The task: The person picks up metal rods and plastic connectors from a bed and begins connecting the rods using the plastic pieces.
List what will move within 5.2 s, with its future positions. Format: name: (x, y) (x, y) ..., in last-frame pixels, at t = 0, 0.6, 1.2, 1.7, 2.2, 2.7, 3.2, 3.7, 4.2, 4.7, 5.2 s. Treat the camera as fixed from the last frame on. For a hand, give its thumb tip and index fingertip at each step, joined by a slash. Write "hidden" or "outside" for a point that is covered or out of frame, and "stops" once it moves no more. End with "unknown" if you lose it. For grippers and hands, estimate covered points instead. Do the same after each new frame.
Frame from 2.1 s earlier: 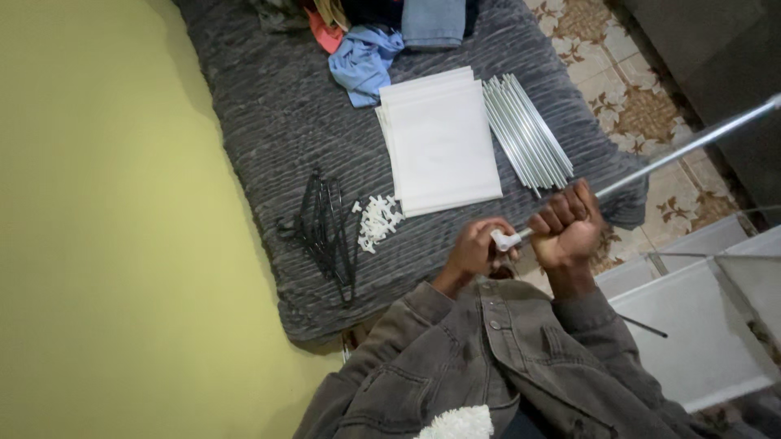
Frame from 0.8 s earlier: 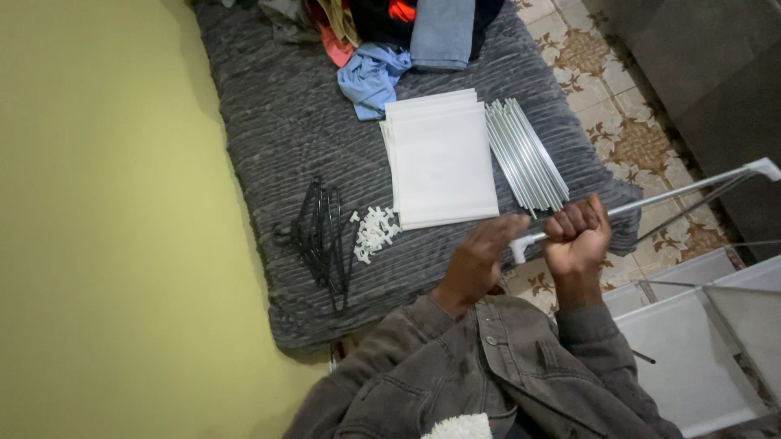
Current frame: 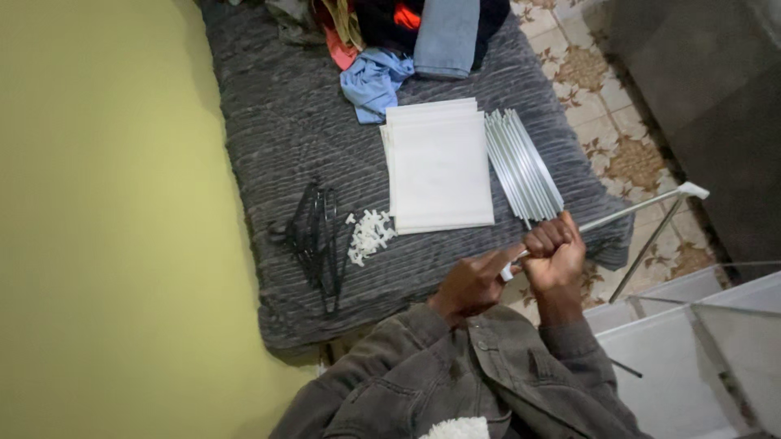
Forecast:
silver metal rod: (598, 223) (640, 211) (585, 219) (594, 232) (608, 229) (537, 218) (418, 233) (401, 246) (410, 230) (433, 200) (426, 240)
silver metal rod: (647, 248) (763, 228) (657, 89) (635, 106) (599, 101) (560, 96) (372, 160) (356, 172) (385, 190) (464, 122) hidden
white plastic connector: (506, 271) (481, 251) (478, 260) (515, 279) (501, 285) (391, 253) (372, 266) (347, 230) hidden hidden hidden
white plastic corner connector: (692, 190) (696, 185) (701, 179) (675, 191) (643, 184) (607, 176) (419, 186) (406, 199) (426, 171) (498, 115) (519, 207)
left hand: (508, 271)/(521, 244) (484, 242)/(491, 264) (471, 270)/(484, 245) (529, 271)/(521, 263) (511, 269)/(522, 276) (405, 246)/(420, 250) (368, 257)/(376, 255) (347, 234)/(356, 229) (365, 261)/(382, 260) (380, 274)/(392, 276) (365, 268)/(371, 262)
right hand: (570, 209)/(570, 236) (575, 213)/(562, 242) (535, 216)/(531, 228) (553, 227)/(556, 251) (571, 224)/(572, 253) (501, 213)/(503, 239) (420, 236)/(414, 246) (401, 250)/(395, 259) (407, 239)/(399, 248) (397, 232)/(389, 236) (504, 211)/(485, 202)

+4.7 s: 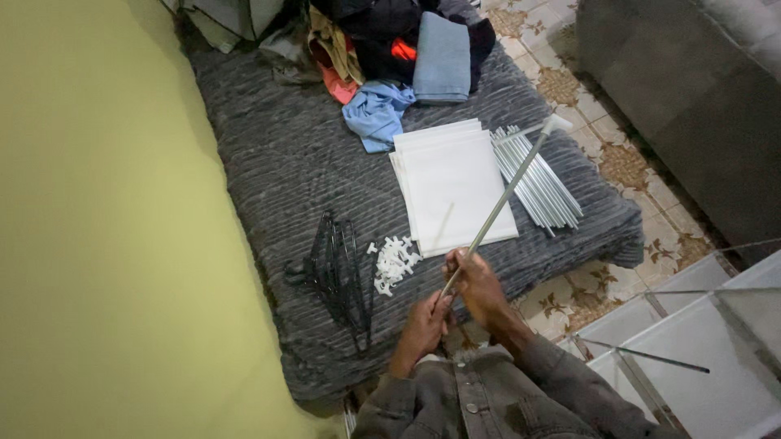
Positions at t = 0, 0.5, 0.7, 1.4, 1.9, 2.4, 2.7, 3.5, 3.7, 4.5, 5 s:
silver metal rod: (494, 215) (487, 257) (472, 246) (382, 270) (381, 256) (370, 249) (365, 271) (425, 266) (430, 298) (450, 294) (436, 277)
silver metal rod: (519, 134) hidden hidden hidden (494, 278) hidden hidden hidden hidden hidden hidden
white plastic corner connector: (555, 123) (582, 210) (574, 219) (462, 224) (471, 247) (471, 256) (472, 254) (523, 256) (521, 260) (524, 231) (512, 220)
left hand: (449, 298)/(457, 300) (428, 294)/(428, 288) (393, 273)/(400, 270) (398, 255)/(417, 254) (399, 252)/(416, 255) (396, 242)/(414, 248) (407, 242)/(419, 268) (499, 276)/(491, 258) (503, 279)/(494, 259) (504, 239)/(506, 241) (492, 227)/(495, 231)
right hand: (463, 251)/(452, 257) (567, 216)/(543, 211) (554, 219)/(533, 219) (524, 216)/(507, 220) (486, 239)/(472, 248) (456, 257)/(455, 251) (468, 242)/(467, 247) (512, 247)/(511, 250) (509, 248)/(509, 253) (512, 219)/(510, 233) (495, 221)/(499, 213)

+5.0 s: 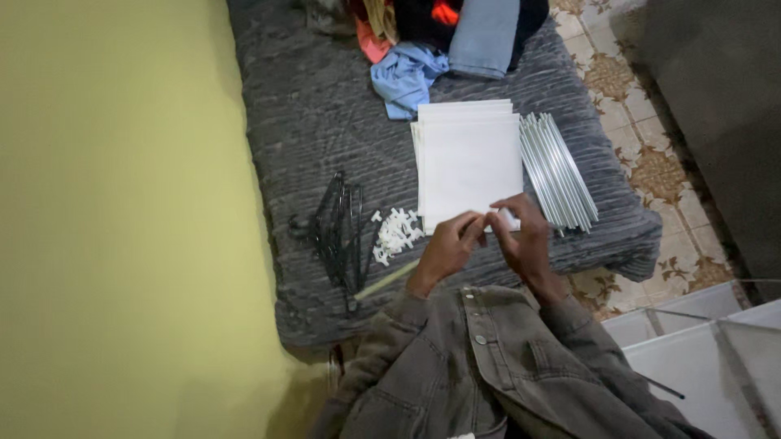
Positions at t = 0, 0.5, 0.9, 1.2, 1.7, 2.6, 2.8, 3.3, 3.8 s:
silver metal rod: (421, 261) (414, 246) (435, 267) (426, 260) (412, 250) (462, 274) (455, 268) (434, 252) (444, 267)
white plastic corner connector: (506, 218) (515, 207) (525, 223) (515, 252) (516, 227) (552, 245) (555, 234) (533, 216) (543, 252)
left hand: (485, 222)/(489, 225) (489, 217)/(490, 210) (504, 226)/(504, 231) (486, 250)/(497, 261) (493, 237)/(494, 221) (522, 248)/(530, 242) (524, 242)/(532, 235) (517, 225)/(514, 215) (511, 256)/(515, 253)
right hand: (488, 216)/(495, 209) (504, 200)/(502, 197) (521, 215)/(517, 214) (506, 241)/(507, 234) (500, 219)/(503, 216) (545, 214)/(543, 235) (543, 205)/(546, 224) (522, 204)/(526, 204) (538, 222)/(536, 238)

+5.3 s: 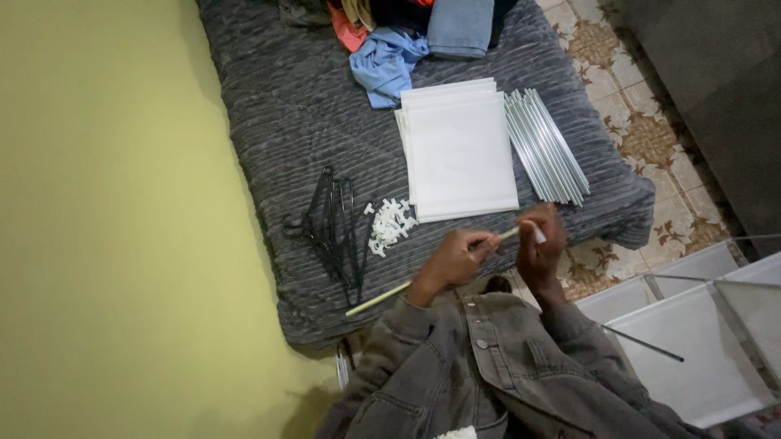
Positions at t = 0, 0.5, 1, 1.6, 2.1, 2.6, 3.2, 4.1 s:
silver metal rod: (433, 272) (403, 234) (408, 202) (382, 243) (378, 213) (387, 203) (371, 205) (370, 203)
white plastic corner connector: (536, 233) (517, 220) (529, 220) (507, 221) (498, 218) (491, 211) (488, 208) (485, 217)
left hand: (498, 242)/(499, 252) (486, 226)/(481, 215) (449, 225)/(474, 235) (468, 224)/(476, 215) (454, 214)/(458, 212) (441, 202)/(448, 201) (445, 201)/(457, 195) (441, 206)/(453, 206)
right hand: (524, 221)/(522, 221) (500, 216)/(506, 213) (518, 210)/(515, 213) (508, 215)/(498, 216) (493, 216)/(489, 207) (479, 215)/(481, 190) (477, 208)/(478, 189) (471, 215)/(483, 185)

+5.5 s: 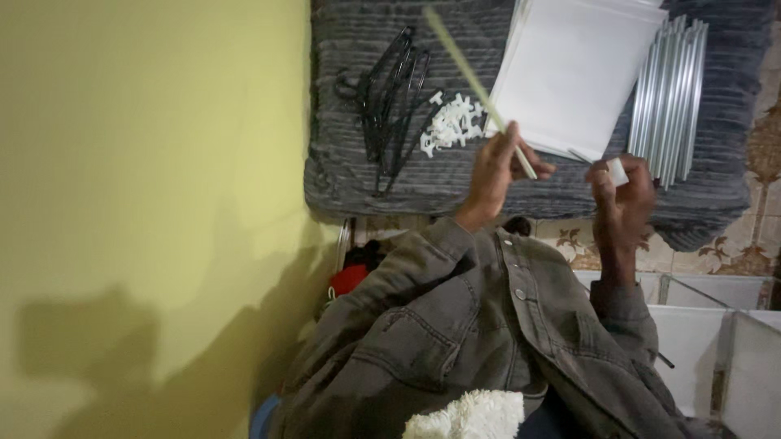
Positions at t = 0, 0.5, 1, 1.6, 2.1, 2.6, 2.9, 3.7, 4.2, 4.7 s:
silver metal rod: (481, 93) (524, 74) (534, 91) (544, 18) (538, 1) (646, 45) outside outside outside outside
silver metal rod: (582, 159) hidden hidden (438, 116) (420, 114) (476, 112) (600, 112) (744, 101) (738, 99) (719, 107)
white plastic corner connector: (615, 172) (549, 173) (544, 185) (520, 174) (525, 152) (563, 170) (602, 188) (743, 188) (746, 182) (728, 188)
left hand: (509, 128)/(527, 155) (517, 154)/(537, 164) (527, 145)/(542, 155) (512, 150)/(519, 146) (507, 139)/(514, 128) (548, 152)/(556, 147) (614, 148)/(625, 156) (761, 152)/(754, 162) (757, 148)/(754, 158) (744, 157)/(725, 151)
right hand: (599, 172)/(605, 172) (541, 174)/(538, 158) (529, 192)/(533, 174) (493, 183)/(523, 149) (493, 170)/(524, 146) (590, 198)/(586, 189) (676, 209)/(666, 199) (697, 199)/(689, 195) (678, 197)/(672, 195) (675, 200)/(669, 197)

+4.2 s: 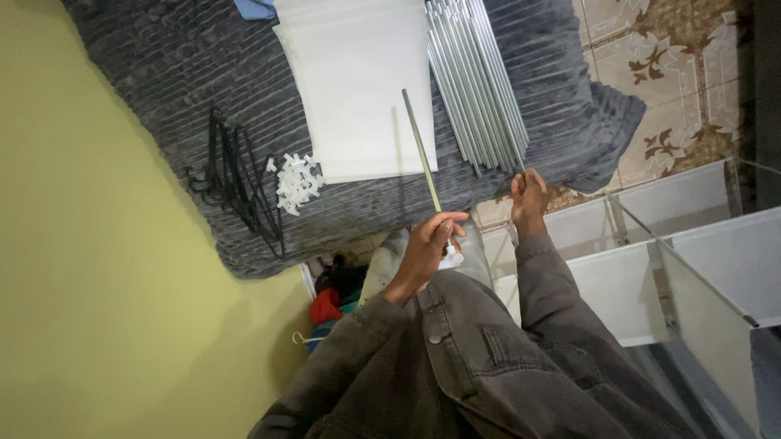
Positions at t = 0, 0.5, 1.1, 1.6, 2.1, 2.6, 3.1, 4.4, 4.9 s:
silver metal rod: (426, 167) (413, 180) (321, 235) (228, 264) (208, 280) (231, 300) (311, 319) (284, 371) (279, 371)
white plastic corner connector: (451, 257) (441, 265) (343, 307) (273, 326) (258, 336) (276, 343) (295, 351) (251, 387) (242, 406)
left hand: (451, 220)/(466, 218) (438, 235)/(445, 213) (339, 286)/(358, 266) (259, 308)/(272, 289) (242, 325)/(244, 283) (260, 346)/(266, 297) (280, 364)/(296, 357) (258, 404)/(279, 395) (251, 417)/(271, 409)
right hand: (531, 172)/(529, 168) (520, 184)/(516, 181) (426, 241)/(424, 232) (285, 319)/(282, 310) (241, 352)/(255, 325) (259, 361)/(265, 340) (324, 330)/(326, 306) (275, 371)/(266, 368) (274, 376)/(259, 377)

